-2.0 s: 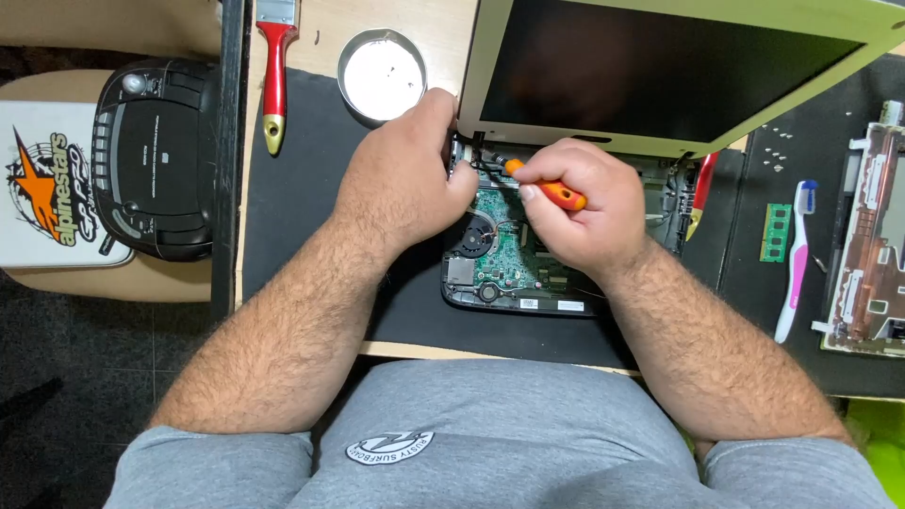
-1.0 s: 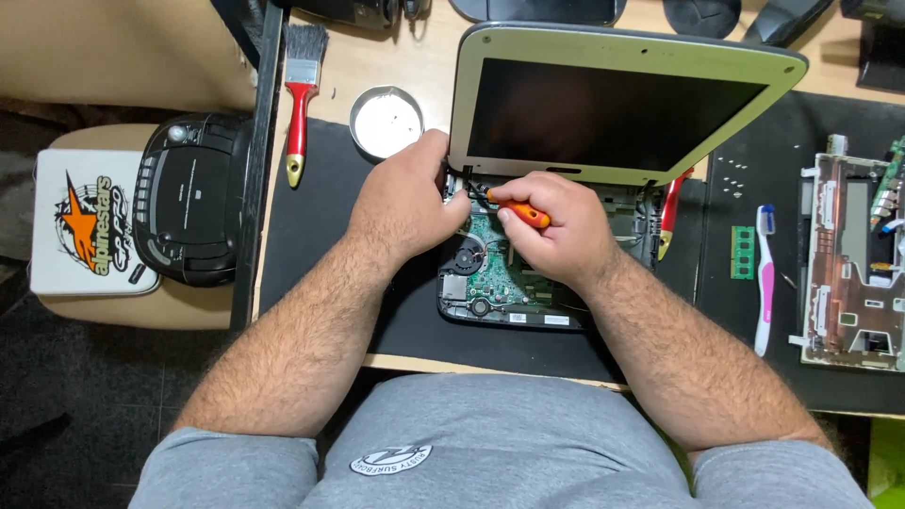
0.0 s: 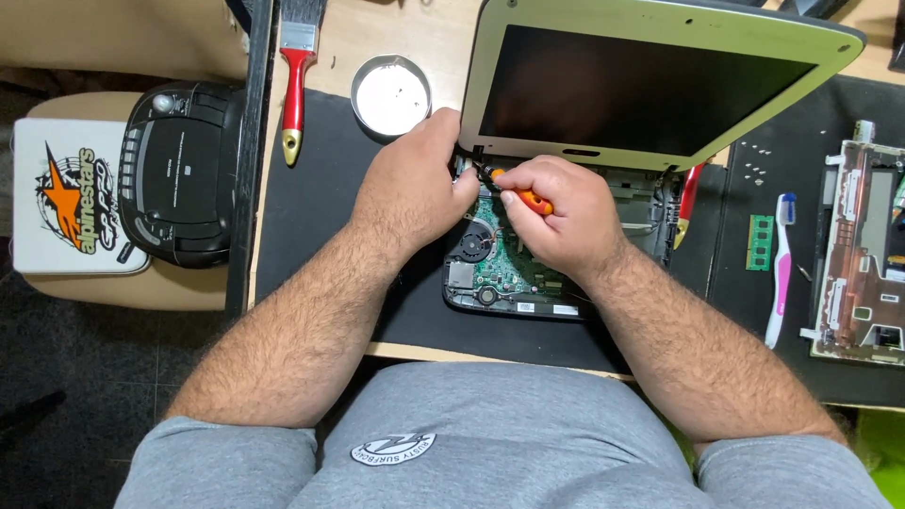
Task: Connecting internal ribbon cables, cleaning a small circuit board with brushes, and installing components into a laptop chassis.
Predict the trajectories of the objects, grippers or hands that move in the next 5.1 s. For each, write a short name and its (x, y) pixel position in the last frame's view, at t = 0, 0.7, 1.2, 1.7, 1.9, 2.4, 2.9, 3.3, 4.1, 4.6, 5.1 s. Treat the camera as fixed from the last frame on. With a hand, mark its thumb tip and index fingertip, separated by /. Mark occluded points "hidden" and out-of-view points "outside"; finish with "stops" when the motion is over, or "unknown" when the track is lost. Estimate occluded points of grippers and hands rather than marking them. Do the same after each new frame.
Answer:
orange-handled screwdriver: (525, 195) (526, 196) (523, 197) (701, 233) (750, 263) (732, 305) (710, 301) stops
left hand: (470, 172)/(459, 152) (468, 172)/(459, 151) (469, 170)/(459, 150) (452, 166)/(455, 145) (449, 164)/(454, 142) (496, 220)/(500, 209) (486, 224)/(500, 231) (501, 230)/(496, 234) (506, 248)/(499, 249) (540, 277)/(528, 272) (510, 261)/(495, 265)
right hand: (507, 192)/(498, 186) (505, 191)/(497, 187) (503, 191)/(494, 187) (716, 269)/(681, 224) (766, 295)/(737, 259) (704, 320)/(724, 288) (688, 315)/(701, 286) (587, 310)/(592, 292) (528, 281)/(532, 277) (543, 279)/(547, 278) (539, 283)/(546, 278)

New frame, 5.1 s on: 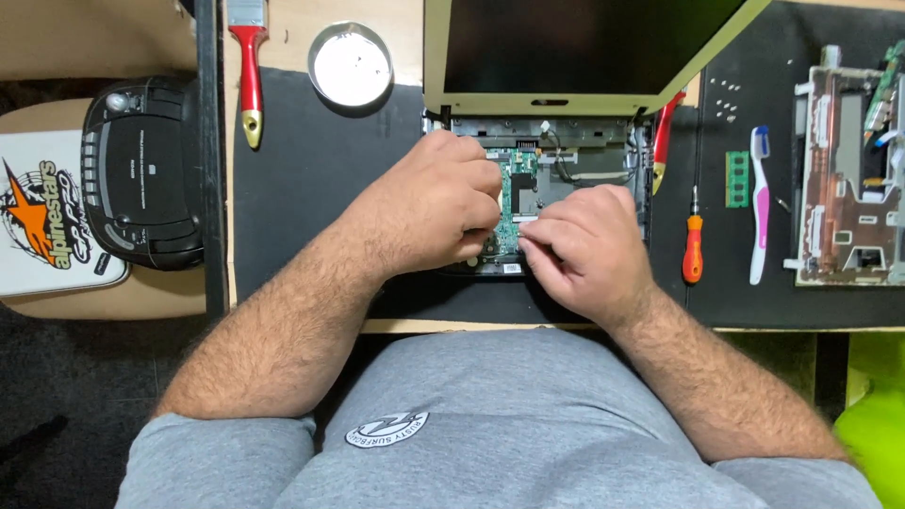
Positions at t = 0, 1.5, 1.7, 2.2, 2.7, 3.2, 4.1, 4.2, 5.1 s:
left hand: (489, 219)/(474, 225) (506, 226)/(497, 234) (508, 225)/(494, 231) (502, 224)/(490, 230) (491, 230)/(484, 233) (485, 231)/(482, 238) (479, 264)/(479, 232) (478, 264)/(477, 232) (496, 234)/(493, 212)
right hand: (521, 238)/(527, 232) (509, 255)/(518, 251) (508, 253)/(514, 249) (512, 248)/(516, 248) (510, 250)/(514, 247) (510, 252)/(511, 246) (490, 239)/(505, 242) (491, 238)/(507, 242) (603, 233)/(604, 229)

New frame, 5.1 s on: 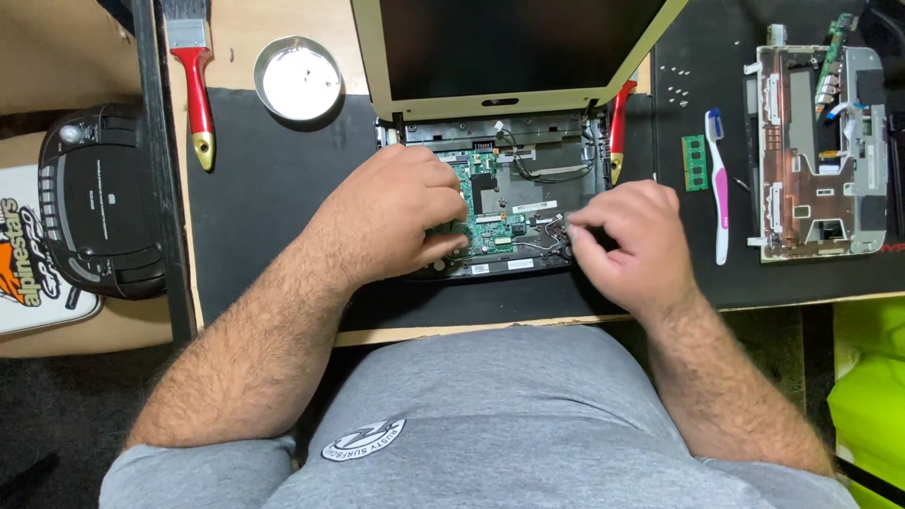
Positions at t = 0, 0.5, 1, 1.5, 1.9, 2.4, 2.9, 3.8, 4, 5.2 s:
left hand: (461, 239)/(456, 217) (462, 214)/(451, 205) (466, 211)/(456, 194) (466, 229)/(457, 188) (470, 233)/(453, 188) (471, 234)/(458, 181) (466, 233)/(447, 191) (462, 227)/(450, 190) (462, 226)/(452, 190) (459, 208)/(446, 205)
right hand: (568, 229)/(569, 225) (515, 163)/(517, 124) (494, 164)/(490, 148) (496, 162)/(495, 160) (493, 165)/(495, 163) (490, 159)/(494, 161) (488, 159)/(493, 159) (502, 146)/(494, 139) (563, 139)/(556, 127) (582, 160)/(582, 162)

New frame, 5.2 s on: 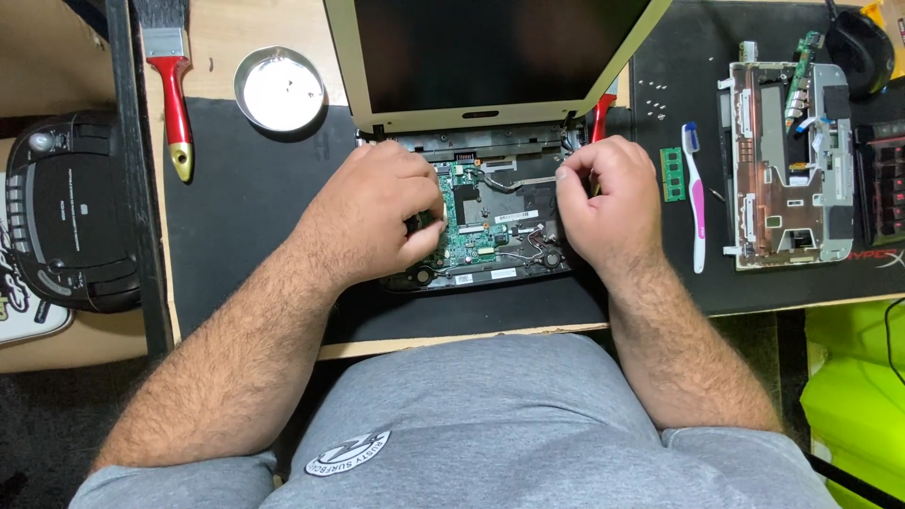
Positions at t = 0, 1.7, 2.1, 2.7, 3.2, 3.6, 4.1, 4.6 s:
green RAM module: (673, 174) (673, 174) (673, 174) (661, 174) (521, 185) (448, 173) (427, 190) (424, 190)
left hand: (445, 220)/(432, 216) (449, 224)/(445, 211) (422, 171)/(425, 170) (388, 170)/(399, 158) (438, 205)/(451, 146) (413, 160)/(423, 142) (400, 206)/(405, 183) (396, 205)/(396, 195)

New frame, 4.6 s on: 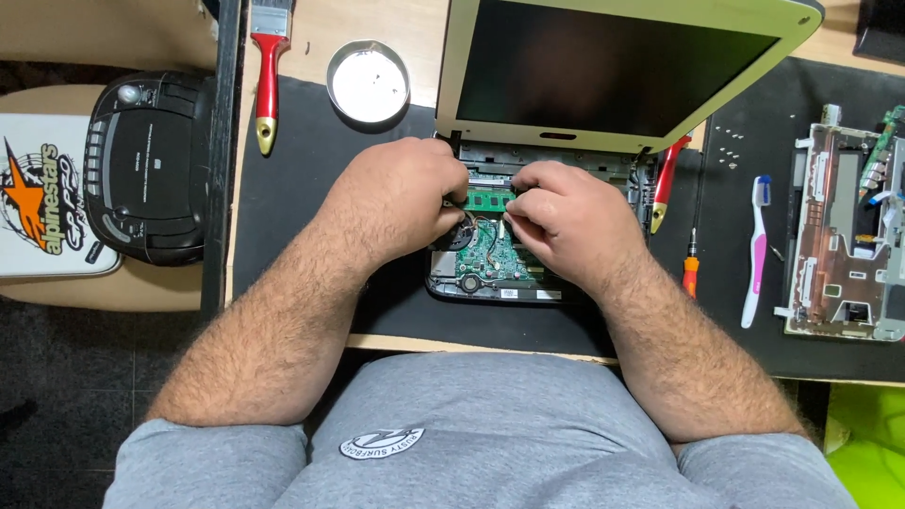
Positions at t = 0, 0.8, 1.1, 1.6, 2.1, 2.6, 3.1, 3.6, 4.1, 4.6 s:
left hand: (454, 211)/(456, 202) (457, 199)/(441, 215) (456, 194)/(440, 212) (455, 195)/(446, 207) (462, 200)/(457, 175) (461, 195)/(459, 173) (443, 183)/(453, 174) (453, 183)/(454, 175) (467, 194)/(459, 175) (469, 199)/(459, 175)
right hand: (512, 214)/(520, 212) (511, 212)/(522, 219) (511, 208)/(523, 216) (511, 208)/(515, 213) (512, 207)/(513, 185) (513, 208)/(513, 184) (510, 205)/(510, 185) (506, 206)/(506, 183) (520, 204)/(516, 183) (515, 204)/(514, 183)

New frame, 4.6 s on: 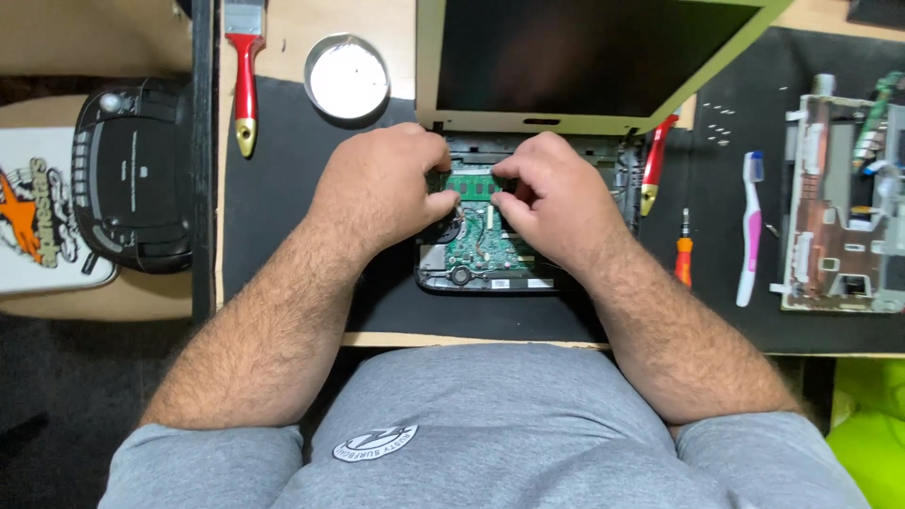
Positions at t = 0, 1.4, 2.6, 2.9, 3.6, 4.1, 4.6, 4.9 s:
green RAM module: (472, 187) (505, 195) stops
left hand: (455, 192)/(443, 168) (487, 181)/(479, 172) (533, 223)/(535, 216) (534, 267)/(526, 262) (503, 366)/(486, 359) (506, 368)/(488, 358) (502, 372)/(485, 359) (500, 372)/(484, 356)
right hand: (502, 194)/(500, 173) (683, 293)/(692, 261) (663, 286)/(669, 278) (677, 300)/(678, 301) (884, 109)/(901, 126) (871, 102)/(898, 109) (897, 110)/outside (895, 113)/outside

